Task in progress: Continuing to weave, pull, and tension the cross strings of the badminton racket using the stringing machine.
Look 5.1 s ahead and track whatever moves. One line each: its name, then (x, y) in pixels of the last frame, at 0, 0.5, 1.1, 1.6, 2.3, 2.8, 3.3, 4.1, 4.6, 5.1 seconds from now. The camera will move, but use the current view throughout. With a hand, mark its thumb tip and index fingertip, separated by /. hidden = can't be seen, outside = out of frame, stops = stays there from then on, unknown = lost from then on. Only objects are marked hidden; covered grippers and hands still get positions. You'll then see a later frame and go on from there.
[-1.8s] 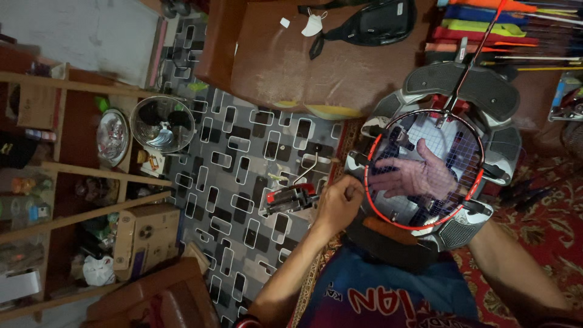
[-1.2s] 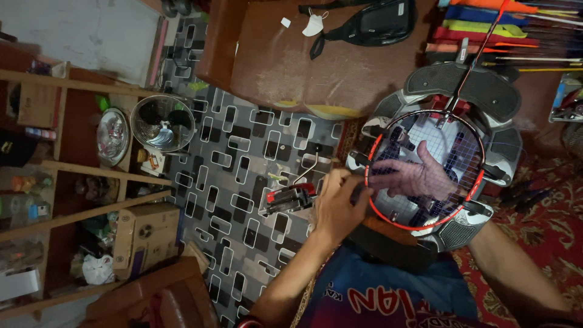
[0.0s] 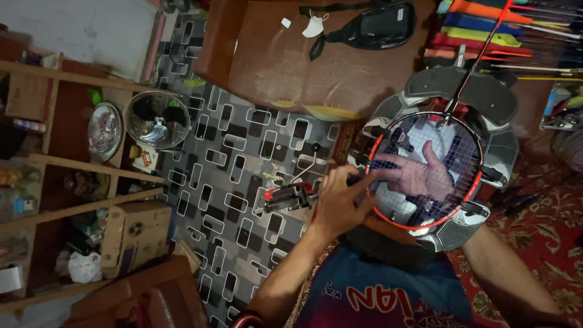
thin purple racket string: (373, 178) (375, 169) (371, 163) (379, 162) (380, 169) (383, 164) (384, 161) (385, 148) stops
left hand: (379, 202)/(378, 178) (373, 177)/(377, 181) (365, 167)/(372, 166) (373, 174)/(378, 171) (389, 183)/(383, 172) (396, 180)/(383, 170) (399, 186)/(386, 159) (403, 172)/(385, 149) (400, 171)/(388, 145) (389, 156)/(390, 146)
right hand: (434, 147)/(376, 162) (433, 147)/(375, 162) (440, 146)/(380, 160) (443, 146)/(382, 157) (443, 143)/(382, 156) (445, 144)/(383, 156) (446, 140)/(385, 151) (436, 134)/(382, 151) (426, 130)/(392, 147) (424, 137)/(397, 152)

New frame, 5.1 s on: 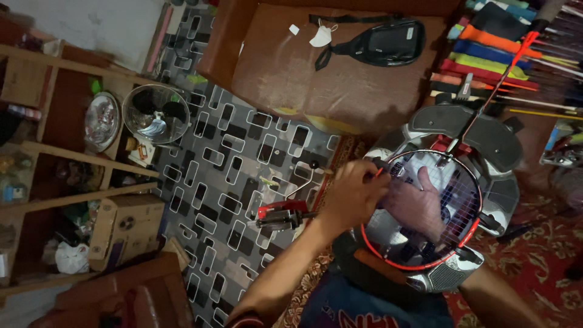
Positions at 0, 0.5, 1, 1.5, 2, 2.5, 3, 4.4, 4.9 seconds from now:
orange and black badminton racket: (422, 209) (421, 208) (422, 213) (423, 212) (429, 208) (439, 206) (431, 208) (413, 215) (413, 215)
thin purple racket string: (387, 179) (392, 170) (396, 169) (388, 178) (391, 180) (396, 173) (394, 174) (380, 166) (381, 169)
left hand: (388, 194)/(389, 183) (396, 177)/(394, 178) (395, 183)/(394, 177) (393, 182)/(382, 181) (394, 194)/(394, 186) (400, 175)/(395, 182) (391, 185)/(389, 187) (381, 175)/(381, 174) (373, 178)/(380, 178)
right hand: (425, 171)/(396, 184) (422, 168)/(391, 179) (433, 168)/(385, 181) (425, 171)/(394, 182) (432, 166)/(397, 178) (430, 167)/(398, 180) (428, 165)/(395, 179) (386, 167)/(382, 171) (381, 173)/(383, 177)

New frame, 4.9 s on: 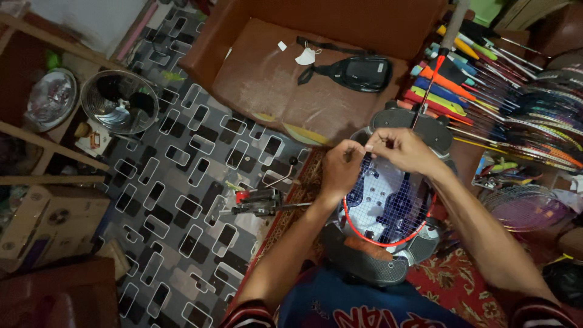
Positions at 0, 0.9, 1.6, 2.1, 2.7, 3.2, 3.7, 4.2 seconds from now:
left hand: (360, 156)/(365, 157) (359, 168)/(358, 174) (360, 171)/(361, 169) (361, 170)/(361, 169) (361, 168)/(361, 169) (365, 163)/(364, 169) (362, 165)/(360, 166) (364, 167)/(366, 166)
right hand: (366, 154)/(367, 157) (344, 131)/(343, 143) (343, 131)/(342, 142) (343, 134)/(341, 141) (343, 133)/(340, 146) (345, 127)/(338, 138) (363, 166)/(357, 162) (365, 161)/(366, 166)

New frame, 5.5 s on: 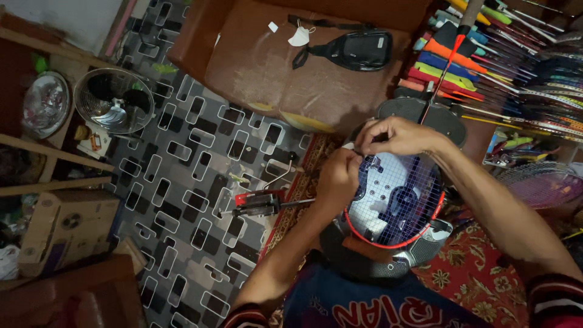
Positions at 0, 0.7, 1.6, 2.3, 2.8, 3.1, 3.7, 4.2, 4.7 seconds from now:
thin purple racket string: (361, 154) (362, 157) (359, 158) (361, 159) (365, 160) (365, 156) (368, 149) (375, 124) (386, 129)
left hand: (359, 163)/(356, 164) (360, 165)/(357, 167) (360, 166)/(355, 176) (362, 164)/(359, 170) (364, 166)/(359, 172) (367, 166)/(359, 168) (369, 163)/(362, 168) (363, 139)/(359, 139) (381, 130)/(383, 125)
right hand: (363, 161)/(362, 162) (343, 126)/(339, 143) (342, 124)/(339, 145) (348, 123)/(340, 142) (335, 133)/(332, 146) (343, 125)/(339, 137) (374, 153)/(369, 154) (389, 113)/(385, 111) (389, 134)/(395, 120)

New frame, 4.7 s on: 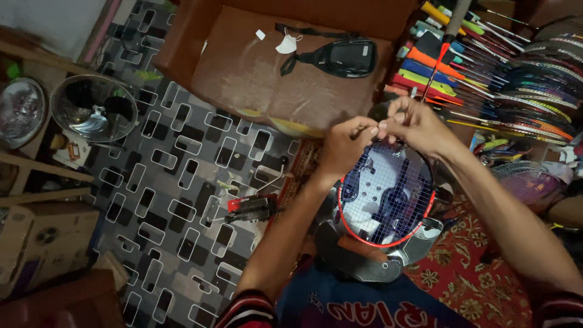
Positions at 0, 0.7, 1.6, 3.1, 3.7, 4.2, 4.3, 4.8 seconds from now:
thin purple racket string: (380, 129) (372, 146) (369, 146) (364, 146) (356, 127) (328, 157) (327, 157) (341, 166)
left hand: (375, 130)/(377, 126) (349, 139)/(353, 136) (347, 140)/(345, 131) (358, 149)/(363, 144) (347, 118)/(348, 119) (315, 156)/(315, 164) (312, 155)/(310, 167) (333, 169)/(335, 166)
right hand: (382, 134)/(387, 121) (379, 157)/(382, 158) (375, 156)/(383, 156) (367, 155)/(374, 159) (371, 144)/(372, 144) (450, 222)/(445, 213) (424, 224)/(422, 214) (359, 175)/(354, 166)

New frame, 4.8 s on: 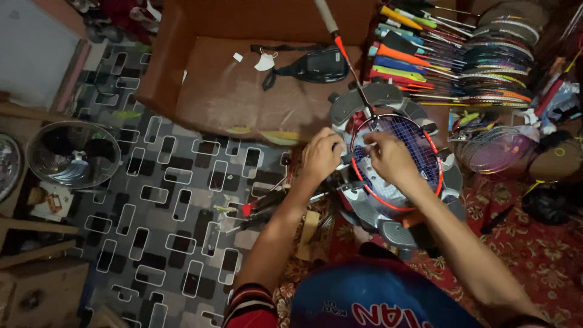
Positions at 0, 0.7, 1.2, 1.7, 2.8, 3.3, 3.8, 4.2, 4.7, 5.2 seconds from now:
orange and black badminton racket: (396, 162) (397, 159) (400, 160) (406, 159) (401, 160) (405, 159) (403, 158) (407, 160) (409, 155) (407, 164)
grey stringing machine turntable: (395, 166) (395, 163) (398, 164) (405, 162) (399, 165) (401, 164) (397, 165) (399, 170) (400, 169) (405, 181)
thin purple racket string: (351, 146) (349, 162) (353, 168) (314, 163) (339, 217) (338, 233) (350, 266) (397, 257) hidden hidden
left hand: (345, 149)/(345, 147) (347, 168)/(347, 169) (348, 175)/(349, 175) (290, 169)/(292, 174) (328, 228)/(332, 232) (329, 254)/(335, 258) (334, 269)/(340, 276) (267, 228)/(257, 212) (309, 286)/(303, 265) outside
right hand: (370, 150)/(363, 144) (362, 170)/(358, 159) (366, 180)/(362, 176) (466, 185)/(465, 176) (430, 206)/(426, 204) (459, 192)/(447, 195) (378, 233)/(366, 231) (398, 266)/(387, 273) outside outside

